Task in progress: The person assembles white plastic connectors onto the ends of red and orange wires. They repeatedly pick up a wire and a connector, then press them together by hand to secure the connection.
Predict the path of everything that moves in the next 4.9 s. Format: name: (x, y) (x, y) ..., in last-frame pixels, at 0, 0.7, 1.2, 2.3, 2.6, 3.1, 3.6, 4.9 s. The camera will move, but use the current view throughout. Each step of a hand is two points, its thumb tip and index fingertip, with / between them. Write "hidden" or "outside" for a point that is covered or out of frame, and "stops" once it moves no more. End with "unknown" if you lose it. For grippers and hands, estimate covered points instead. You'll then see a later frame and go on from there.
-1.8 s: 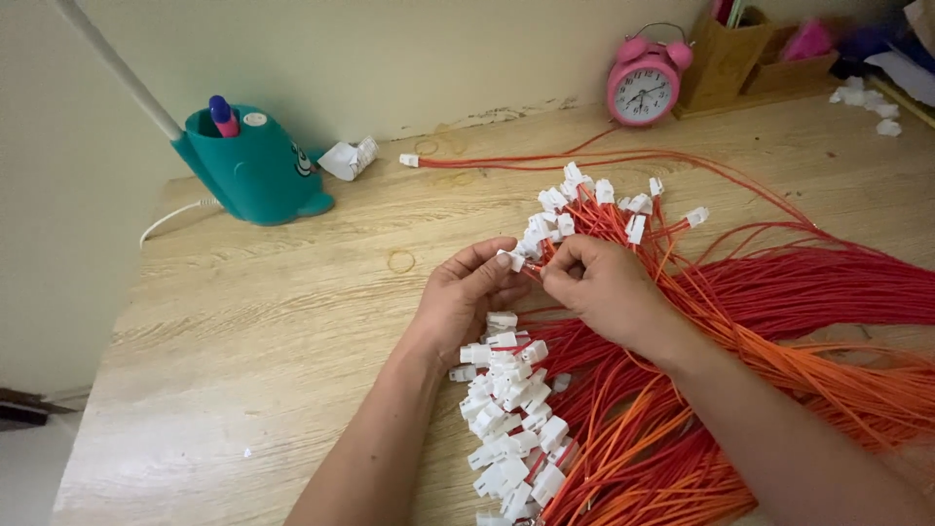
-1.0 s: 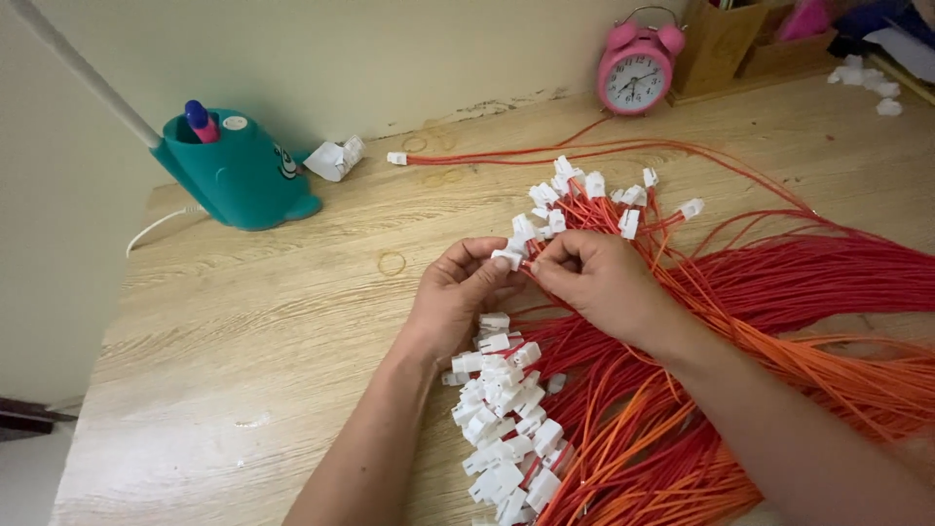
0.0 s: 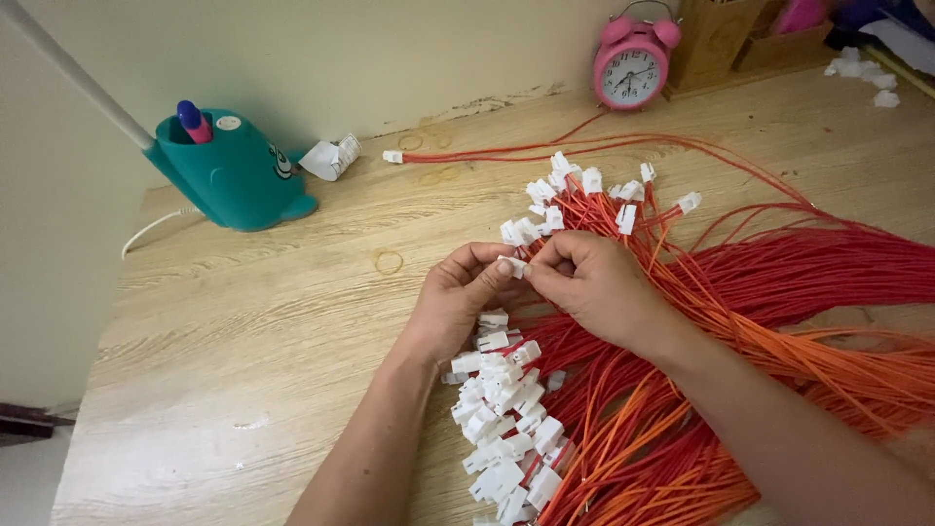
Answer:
white connector on red wire: (513, 266) (499, 249) hidden hidden hidden hidden hidden hidden
orange wire with metal terminal: hidden hidden hidden hidden hidden hidden (550, 496) (527, 269)
left hand: (512, 264)/(513, 251) (485, 241)/(499, 230) (472, 240)/(498, 227) (508, 272)/(507, 238) (516, 275)/(520, 246) (516, 275)/(525, 249) (516, 272)/(523, 247) (511, 268)/(512, 246)
right hand: (529, 276)/(535, 285) (525, 306)/(508, 303) (525, 313)/(535, 311) (536, 280)/(532, 290) (553, 295)/(548, 296) (586, 416)/(577, 415) (554, 493)/(556, 471) (531, 282)/(536, 280)

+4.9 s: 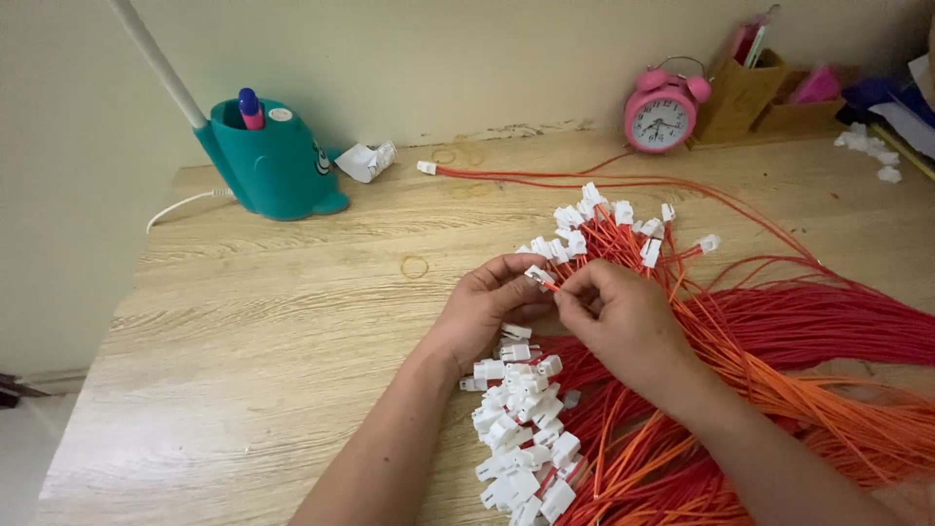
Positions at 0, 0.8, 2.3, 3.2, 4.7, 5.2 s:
left hand: (537, 285)/(539, 265) (534, 279)/(537, 268) (539, 276)/(540, 270) (534, 274)/(538, 254) (507, 266)/(532, 273) (521, 269)/(536, 257)
right hand: (557, 300)/(561, 300) (577, 308)/(589, 313) (570, 303)/(577, 310) (583, 318)/(564, 318) (582, 315)/(580, 317) (581, 325)/(576, 320)

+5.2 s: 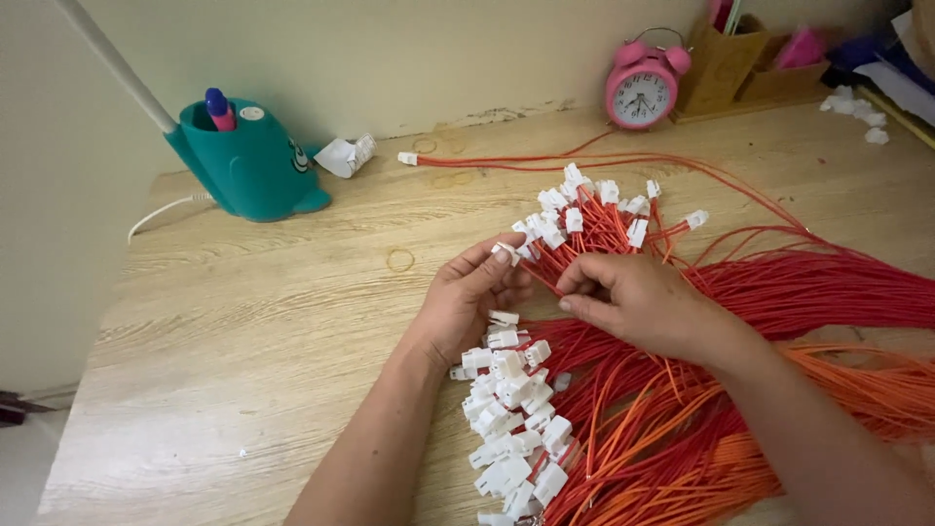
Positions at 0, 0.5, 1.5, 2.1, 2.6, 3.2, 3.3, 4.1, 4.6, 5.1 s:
white connector on red wire: (505, 253) (514, 253) (514, 254) (515, 257) (516, 260) (523, 263) (522, 265) (529, 272) (533, 270) (534, 246)
orange wire with metal terminal: hidden (586, 447) (597, 457) (551, 284) (552, 277) (545, 274) (545, 274) (545, 279) (550, 278) hidden
left hand: (505, 253)/(520, 240) (514, 264)/(519, 231) (511, 260)/(516, 235) (511, 259)/(517, 237) (511, 264)/(518, 241) (519, 270)/(522, 245) (521, 271)/(524, 249) (527, 275)/(531, 255) (537, 273)/(540, 251) (521, 263)/(526, 238)
right hand: (566, 305)/(562, 300) (600, 433)/(584, 427) (608, 455)/(600, 448) (562, 294)/(558, 282) (568, 289)/(570, 291) (558, 285)/(565, 295) (560, 281)/(568, 294) (557, 290)/(558, 296) (563, 271)/(547, 263) (564, 309)/(555, 312)

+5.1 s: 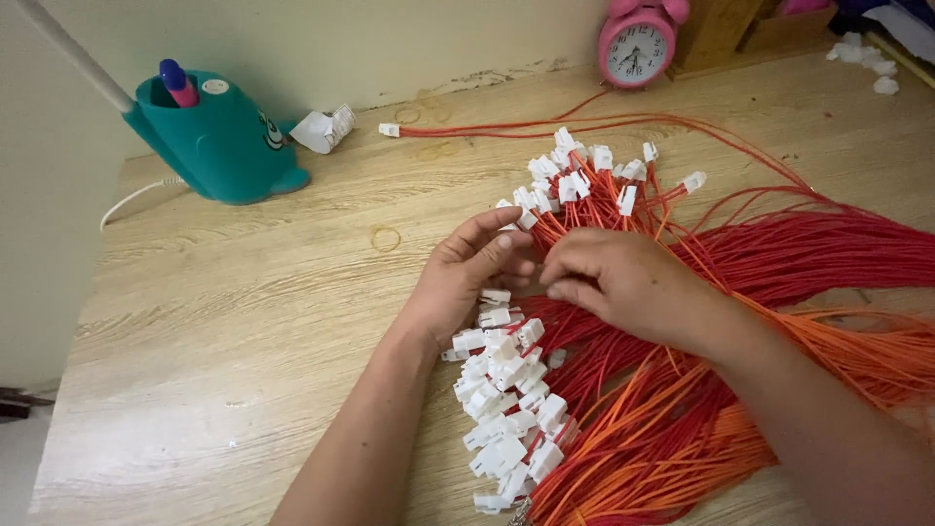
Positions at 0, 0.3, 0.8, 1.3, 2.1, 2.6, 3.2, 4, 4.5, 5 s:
white connector on red wire: hidden hidden hidden (518, 245) (508, 231) stops
orange wire with metal terminal: hidden hidden hidden hidden hidden hidden hidden (553, 456) (568, 401) (565, 356)
left hand: (510, 237)/(516, 211) (509, 238)/(520, 215) (510, 240)/(520, 221) (496, 230)/(522, 224) (518, 246)/(528, 240) (514, 244)/(517, 221) (515, 244)/(519, 224) stops
right hand: (556, 285)/(548, 288) (568, 328)/(567, 322) (570, 326)/(577, 326) (573, 267)/(566, 272) (574, 308)/(553, 298) (589, 418)/(579, 407) (577, 482)/(581, 467) (565, 456)/(572, 453) (585, 374)/(552, 399) (584, 369)/(570, 370)

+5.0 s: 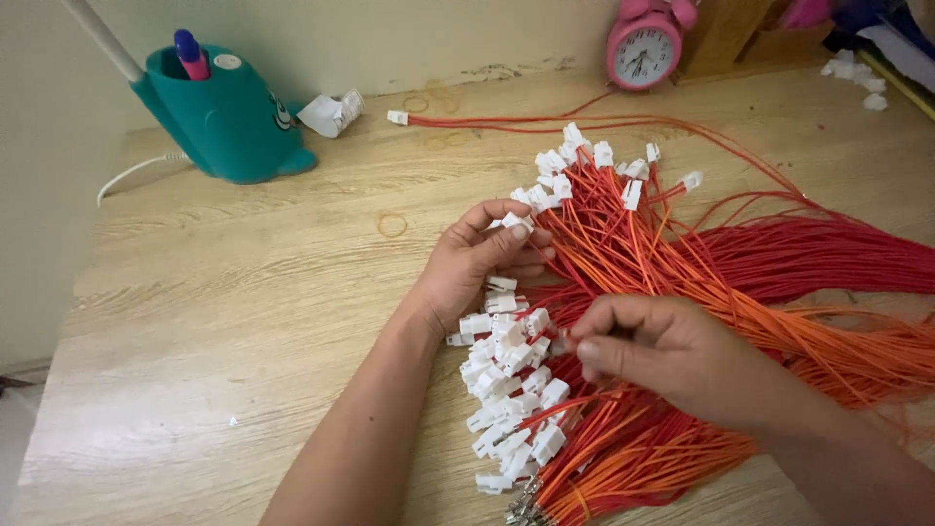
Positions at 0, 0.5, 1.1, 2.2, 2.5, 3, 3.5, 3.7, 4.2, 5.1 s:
white connector on red wire: (513, 224) (512, 224) (518, 225) (522, 233) (525, 234) (535, 238) (529, 213) (548, 210) (522, 243) (534, 235)
orange wire with metal terminal: (570, 342) (564, 255) (557, 250) (557, 240) (554, 237) (556, 242) (554, 254) (553, 259) (552, 270) hidden
orange wire with metal terminal: hidden (531, 427) (531, 427) (531, 427) (531, 427) (531, 427) (531, 427) (531, 427) (534, 430) (533, 267)
left hand: (524, 234)/(529, 217) (524, 229)/(526, 212) (512, 216)/(529, 209) (512, 227)/(522, 222) (519, 229)/(527, 224) (533, 238)/(536, 228) (522, 228)/(525, 204) (523, 232)/(533, 213) (520, 250)/(535, 231) (530, 238)/(534, 229)
right hand: (587, 354)/(574, 356) (560, 271)/(562, 262) (565, 262)/(550, 254) (572, 243)/(568, 259) (578, 243)/(575, 264) (572, 241)/(564, 245) (558, 310)/(557, 314) (574, 432)/(585, 407) (544, 447)/(540, 422) (551, 277)/(547, 271)

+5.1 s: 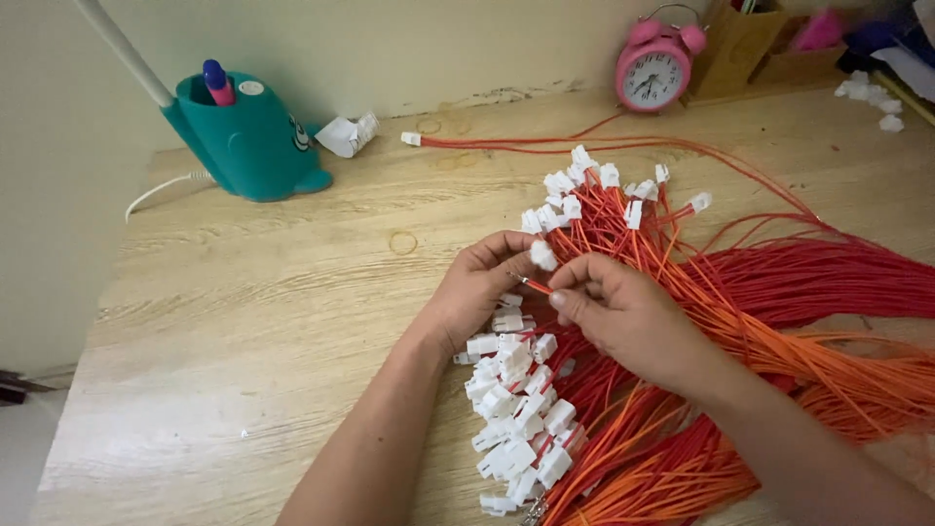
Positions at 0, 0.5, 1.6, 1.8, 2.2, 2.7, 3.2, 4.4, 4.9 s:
white connector on red wire: (542, 256) (562, 230) hidden hidden hidden hidden hidden hidden hidden
orange wire with metal terminal: (541, 288) (547, 280) (561, 284) (562, 283) (564, 280) (564, 276) (557, 276) stops
left hand: (538, 259)/(542, 250) (540, 260)/(547, 246) (525, 271)/(542, 261) (518, 269)/(534, 259) (517, 267)/(531, 259) (521, 270)/(536, 259) (523, 270)/(536, 260) (532, 273)/(546, 261) (533, 271)/(542, 259)
right hand: (558, 297)/(555, 291) (567, 289)/(560, 288) (579, 284)/(578, 306) (580, 279)/(580, 304) (579, 279)/(582, 302) (577, 273)/(583, 302) (570, 275)/(583, 303) (572, 273)/(575, 292) (570, 276)/(571, 294)

